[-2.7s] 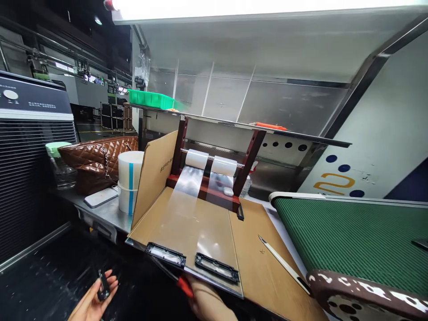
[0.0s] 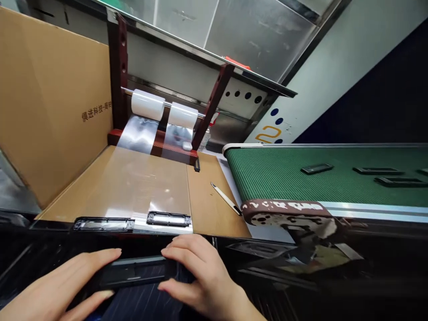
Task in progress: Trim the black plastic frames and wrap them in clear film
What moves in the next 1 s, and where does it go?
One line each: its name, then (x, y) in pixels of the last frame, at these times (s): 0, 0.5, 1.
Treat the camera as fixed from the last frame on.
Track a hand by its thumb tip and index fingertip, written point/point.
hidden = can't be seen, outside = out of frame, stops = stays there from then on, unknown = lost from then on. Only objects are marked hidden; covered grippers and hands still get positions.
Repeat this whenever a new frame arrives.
black plastic frame: (134, 272) (149, 280) (168, 275)
right hand: (157, 287)/(159, 253) (180, 300)/(175, 260) (184, 299)/(178, 293)

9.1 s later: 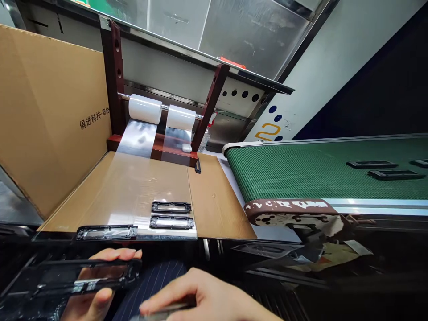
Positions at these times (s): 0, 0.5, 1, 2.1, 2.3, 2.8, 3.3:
black plastic frame: (77, 277) (105, 260) (112, 263) (95, 259) (13, 299) (17, 255) (35, 258)
white trimming knife: (160, 313) (174, 261) (176, 259) (219, 207) stops
left hand: (105, 281)/(104, 254) (98, 274)/(123, 249) (103, 276)/(129, 254) (90, 280)/(113, 250) (8, 307)/(43, 276) (7, 253)/(26, 245) (45, 250)/(41, 246)
right hand: outside/(142, 302) (163, 270)/(146, 268) (152, 277)/(138, 282) (188, 214)/(185, 202) (138, 271)/(133, 246) (112, 260)/(111, 250) (110, 263)/(112, 256)

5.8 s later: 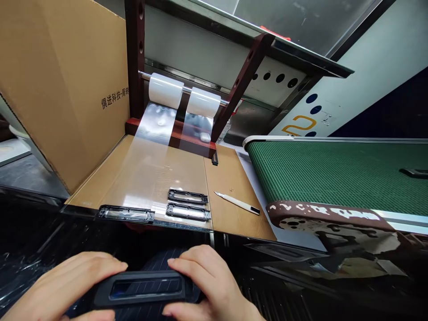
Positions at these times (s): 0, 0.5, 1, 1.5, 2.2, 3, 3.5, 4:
black plastic frame: (144, 289) (141, 302) (131, 194) (127, 194) (128, 191) stops
white trimming knife: (237, 203) (237, 203) (237, 203) (237, 203) (234, 201) (228, 200) (202, 205) (202, 207)
right hand: outside/(168, 263) (168, 317)/(161, 318) (151, 204)/(148, 189) (146, 205)/(146, 190) (216, 190)/(212, 182) (228, 197)/(221, 193) (191, 203)/(185, 200) (194, 203)/(188, 201)

